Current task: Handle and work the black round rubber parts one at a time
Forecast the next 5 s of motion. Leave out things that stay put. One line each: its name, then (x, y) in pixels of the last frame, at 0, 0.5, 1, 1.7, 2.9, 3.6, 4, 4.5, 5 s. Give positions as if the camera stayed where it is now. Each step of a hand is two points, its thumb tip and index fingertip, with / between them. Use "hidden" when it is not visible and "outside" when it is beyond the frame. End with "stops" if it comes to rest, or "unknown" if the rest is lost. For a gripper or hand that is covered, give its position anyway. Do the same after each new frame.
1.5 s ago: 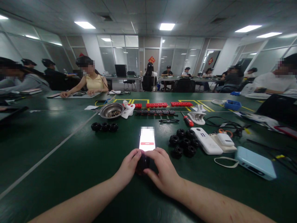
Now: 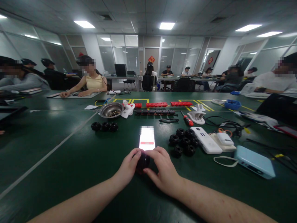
right hand: (148, 168)/(144, 154) (148, 169)/(143, 154) (148, 169)/(144, 153) (147, 169)/(146, 151) (146, 169)/(142, 154) (144, 171)/(146, 151) (145, 172)/(145, 151) (145, 172)/(145, 152) (143, 174)/(144, 154)

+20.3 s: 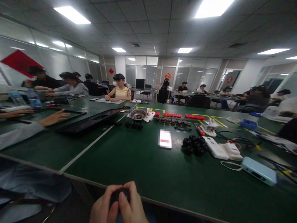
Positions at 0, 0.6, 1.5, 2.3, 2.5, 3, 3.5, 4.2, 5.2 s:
black round rubber part: (120, 197) (122, 139) (125, 128) stops
black round rubber part: (192, 138) (192, 138) (192, 138) (192, 138) (192, 138) (192, 138) (193, 137) (179, 147) (167, 150)
left hand: (119, 198)/(122, 189) (112, 153)/(112, 145) (123, 164)/(122, 152) (123, 162)/(121, 153) (123, 163)/(121, 154) (124, 162)/(121, 153) (124, 162)/(121, 153) (124, 161)/(121, 153) (165, 140)/(168, 145)
right hand: (121, 193)/(121, 192) (118, 138)/(119, 133) (155, 134)/(156, 132) (194, 134)/(195, 136) (200, 138)/(200, 137) (201, 136)/(201, 135) (193, 135)/(193, 134) (179, 150)/(177, 146) (168, 147)/(167, 143)

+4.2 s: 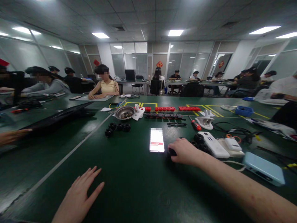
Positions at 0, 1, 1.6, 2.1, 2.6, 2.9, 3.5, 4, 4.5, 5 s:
black round rubber part: (173, 152) (158, 160) (159, 156) (157, 156) (156, 157) (157, 157) (157, 157) (155, 155) stops
left hand: (101, 184)/(100, 170) (155, 148)/(159, 154) (155, 145)/(157, 147) (153, 145)/(156, 146) (152, 146)/(156, 146) (153, 147)/(156, 146) (159, 147)/(160, 152) (158, 148)/(159, 149) (157, 150)/(157, 148) (157, 150)/(157, 147)
right hand: (172, 159)/(170, 153) (157, 160)/(156, 152) (157, 159)/(158, 147) (158, 160)/(158, 149) (159, 161)/(156, 150) (159, 158)/(158, 150) (157, 161)/(157, 151) (159, 160)/(157, 148) stops

